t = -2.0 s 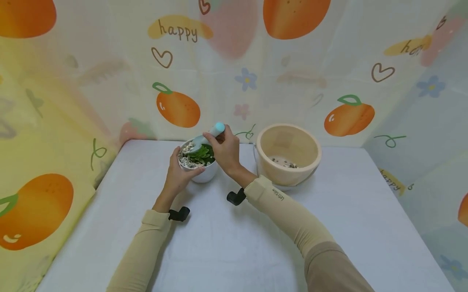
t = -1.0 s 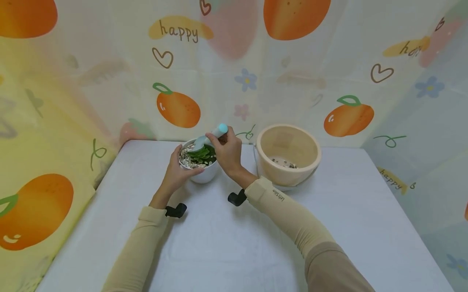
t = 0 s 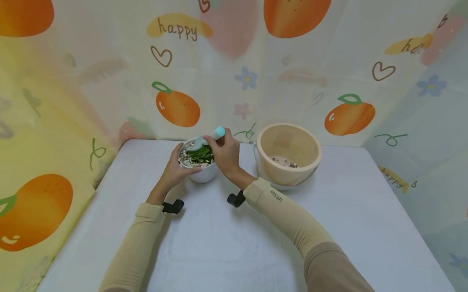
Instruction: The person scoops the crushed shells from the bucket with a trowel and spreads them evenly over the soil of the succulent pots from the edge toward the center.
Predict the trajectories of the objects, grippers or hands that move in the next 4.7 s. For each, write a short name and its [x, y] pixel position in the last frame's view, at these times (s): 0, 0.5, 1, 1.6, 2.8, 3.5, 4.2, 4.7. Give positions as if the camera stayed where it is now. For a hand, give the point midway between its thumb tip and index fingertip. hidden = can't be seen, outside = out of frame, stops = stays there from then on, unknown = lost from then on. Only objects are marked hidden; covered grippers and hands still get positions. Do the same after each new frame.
light blue trowel: [205, 140] [204, 141] [203, 140] [204, 140] [222, 129] [235, 131] [245, 132] [256, 129]
right hand: [205, 135] [204, 136] [202, 134] [203, 135] [222, 117] [237, 118] [248, 120] [263, 117]

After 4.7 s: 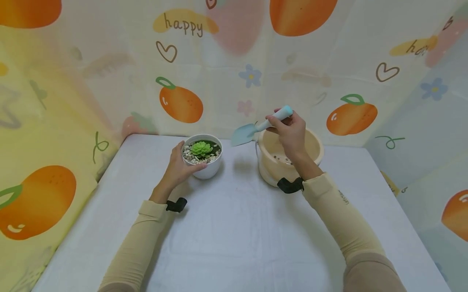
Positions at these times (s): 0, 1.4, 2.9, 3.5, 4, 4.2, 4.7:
light blue trowel: [260, 127] [302, 124] [297, 144] [292, 146] stops
left hand: [191, 153] [210, 138] [258, 148] [262, 148] stops
right hand: [266, 115] [312, 111] [292, 133] [283, 139] [285, 138] stops

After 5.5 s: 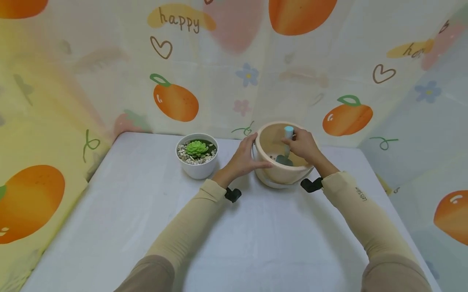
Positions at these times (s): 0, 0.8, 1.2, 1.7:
right hand: [280, 138] [282, 137] [280, 136] [294, 128]

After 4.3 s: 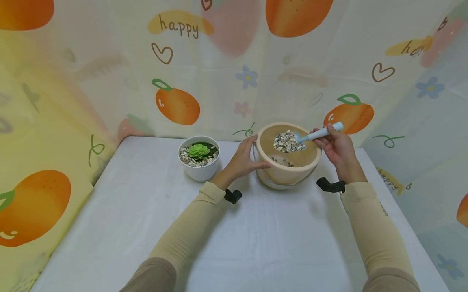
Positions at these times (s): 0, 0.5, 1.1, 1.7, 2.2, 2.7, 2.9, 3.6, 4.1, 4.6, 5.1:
light blue trowel: [307, 138] [307, 138] [306, 137] [304, 135] [298, 133] [288, 133] [282, 134] [260, 135] [248, 135] [236, 132] [227, 133]
left hand: [260, 150] [259, 149] [256, 149] [249, 148] [243, 146] [233, 147] [230, 147] [217, 147] [205, 146] [195, 145] [187, 145]
right hand: [322, 124] [321, 126] [321, 124] [320, 122] [315, 122] [303, 122] [298, 123] [276, 124] [263, 123] [252, 121] [243, 122]

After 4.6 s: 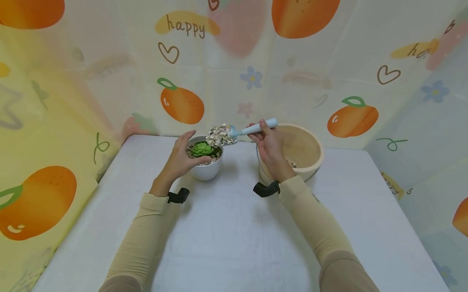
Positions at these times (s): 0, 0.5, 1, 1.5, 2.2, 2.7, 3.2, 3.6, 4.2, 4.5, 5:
light blue trowel: [241, 132] [231, 133] [224, 136] [221, 139] [220, 140] stops
left hand: [200, 144] [191, 144] [190, 149] [191, 152] stops
right hand: [256, 122] [247, 122] [237, 125] [232, 128] [227, 130] [228, 129] [228, 129] [224, 129] [226, 130] [225, 129] [222, 130]

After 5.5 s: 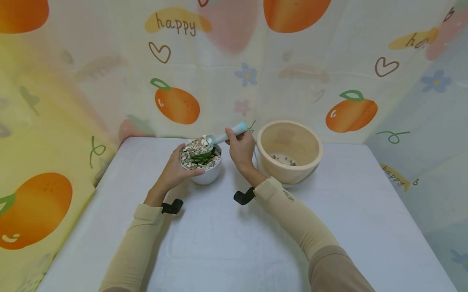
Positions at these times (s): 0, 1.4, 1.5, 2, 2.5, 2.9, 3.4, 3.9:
right hand: [224, 130] [221, 131] [221, 131] [219, 133] [215, 135] stops

